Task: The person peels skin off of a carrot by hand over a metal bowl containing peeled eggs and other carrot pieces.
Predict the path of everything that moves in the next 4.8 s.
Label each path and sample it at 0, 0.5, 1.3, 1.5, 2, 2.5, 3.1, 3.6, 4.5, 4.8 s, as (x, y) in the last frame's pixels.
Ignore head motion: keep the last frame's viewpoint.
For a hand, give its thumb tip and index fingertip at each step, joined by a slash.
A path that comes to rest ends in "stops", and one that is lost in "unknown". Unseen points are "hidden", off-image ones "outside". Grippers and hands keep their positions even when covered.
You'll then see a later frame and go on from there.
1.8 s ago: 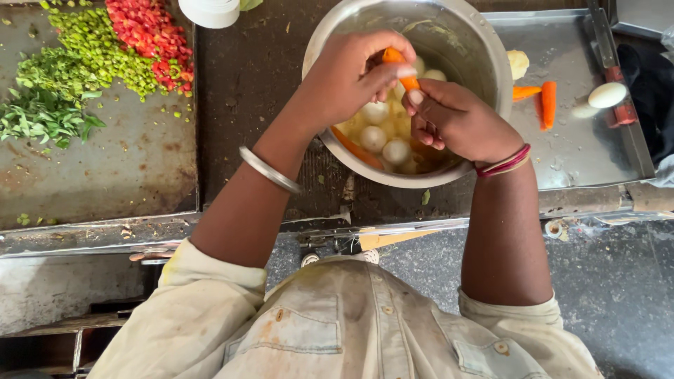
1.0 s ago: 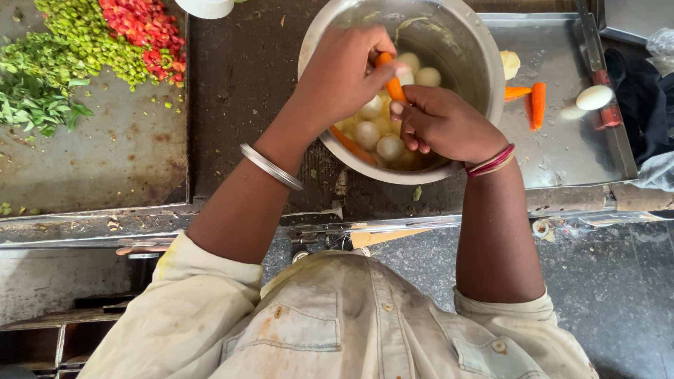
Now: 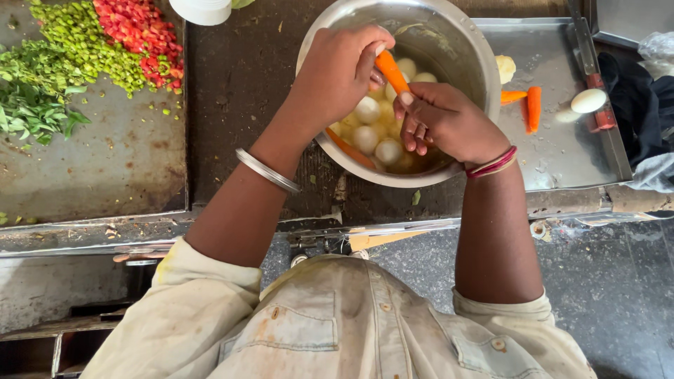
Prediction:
slender orange carrot: (392, 73) (392, 101) (552, 64) (537, 127) stops
tapered orange carrot with skin: hidden hidden (416, 126) (416, 126) (398, 133) (425, 72) (443, 67) (454, 59) (435, 62) (427, 66)
left hand: (384, 43)/(390, 46) (366, 115)/(392, 99) (378, 89)/(369, 59) (379, 86)/(360, 87) (363, 83)/(364, 81) (399, 88)/(397, 68) (396, 69)/(409, 63) (395, 76)/(395, 80) (399, 91)/(393, 68) (411, 91)/(412, 40)
right hand: (403, 99)/(402, 120) (403, 124)/(414, 127) (562, 84)/(550, 95) (542, 105)/(544, 97) (412, 140)/(404, 128) (437, 75)/(436, 63) (452, 69)/(449, 56) (467, 58)/(462, 46) (445, 74)/(455, 55) (441, 80)/(442, 57)

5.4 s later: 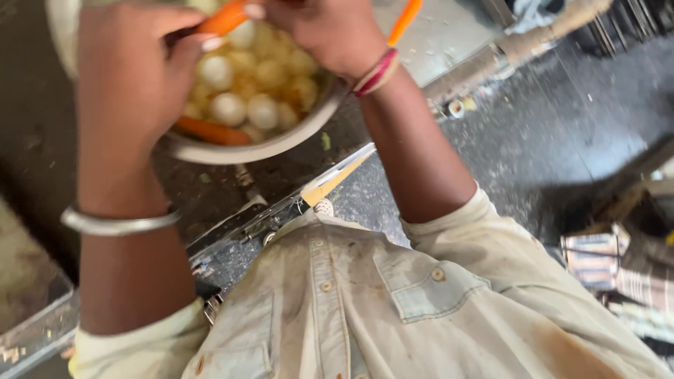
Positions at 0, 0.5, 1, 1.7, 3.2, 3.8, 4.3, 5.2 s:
tapered orange carrot with skin: (223, 19) (241, 30) (242, 62) (207, 36) (202, 35) (207, 23) (200, 28) (200, 33)
left hand: (206, 44)/(193, 22) (230, 54)/(216, 24) (224, 64)/(219, 55) (207, 46)/(207, 31) (210, 59)/(194, 42) (215, 66)/(201, 38) (206, 66)/(205, 56) (193, 59)/(202, 9)
right hand: (257, 12)/(272, 5) (257, 23)/(252, 7) (275, 61)/(272, 55) (227, 34)/(208, 26) (228, 26)/(209, 3) (251, 10)/outside (216, 43)/outside (225, 28)/outside

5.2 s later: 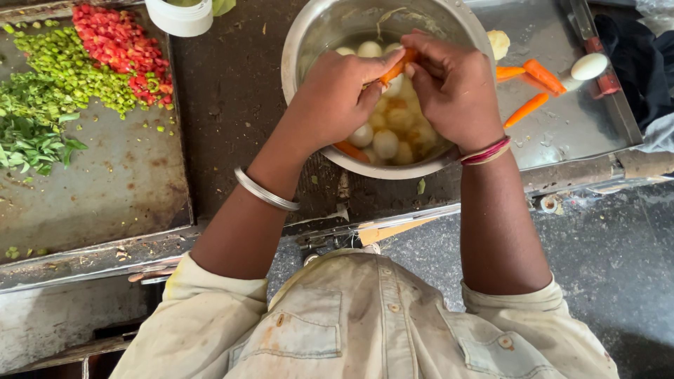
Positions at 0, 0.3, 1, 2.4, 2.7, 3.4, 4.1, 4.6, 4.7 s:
left hand: (380, 82)/(407, 51) (380, 83)/(408, 54) (382, 87)/(403, 48) (378, 89)/(396, 51) (380, 92)/(403, 52) (378, 94)/(404, 57) (387, 88)/(395, 56) (381, 83)/(389, 59) (382, 84)/(391, 62)
right hand: (409, 68)/(406, 40) (409, 70)/(405, 43) (414, 71)/(414, 42) (419, 66)/(411, 41) (432, 61)/(414, 40) (399, 75)/(399, 42) (405, 75)/(404, 48) (417, 60)/(419, 41) (433, 52)/(424, 39)

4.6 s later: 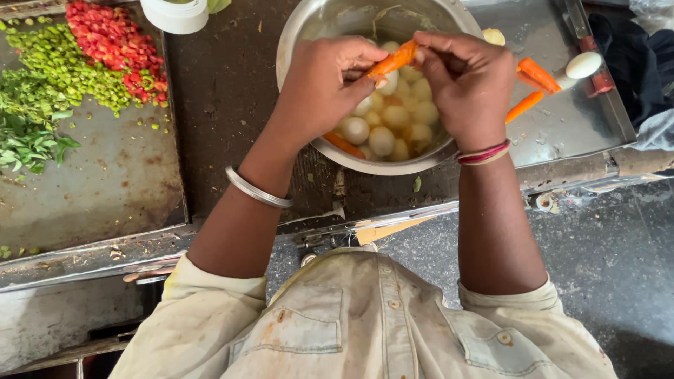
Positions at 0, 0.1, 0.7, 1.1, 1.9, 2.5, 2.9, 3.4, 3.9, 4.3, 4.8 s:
left hand: (380, 78)/(389, 54) (381, 79)/(390, 56) (377, 82)/(385, 52) (376, 84)/(390, 52) (374, 84)/(391, 53) (379, 85)/(394, 45) (385, 77)/(387, 55) (389, 82)/(384, 62) (387, 71)/(388, 33) (382, 83)/(392, 53) (388, 75)/(394, 43)
right hand: (416, 55)/(419, 36) (433, 46)/(423, 33) (394, 73)/(408, 34) (389, 78)/(405, 33) (401, 64)/(406, 30) (399, 76)/(404, 40) (420, 49)/(414, 33) (415, 53)/(405, 37) (408, 56)/(403, 34) (391, 78)/(398, 40) (415, 60)/(415, 29)

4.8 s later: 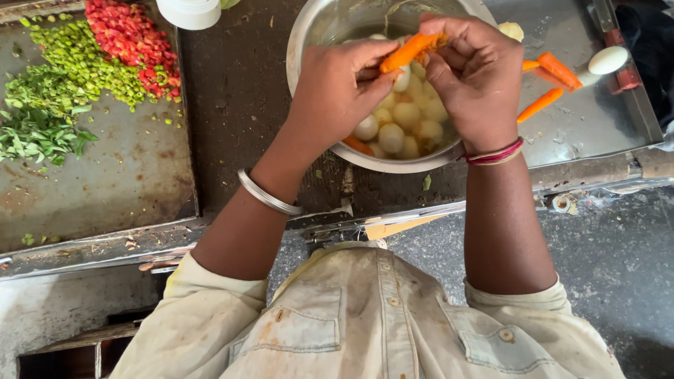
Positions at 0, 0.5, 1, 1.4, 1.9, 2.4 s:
tapered orange carrot with skin: (409, 52) (413, 51) (405, 66) (406, 65) (404, 66) (397, 70)
left hand: (396, 73)/(402, 41) (403, 84)/(408, 49) (403, 90)/(400, 62) (404, 86)/(402, 57) (399, 88)/(398, 66) (396, 88)/(388, 79)
right hand: (424, 58)/(425, 27) (411, 63)/(409, 38) (410, 67)/(409, 35) (420, 64)/(418, 32) (429, 57)/(419, 36) (423, 73)/(419, 48)

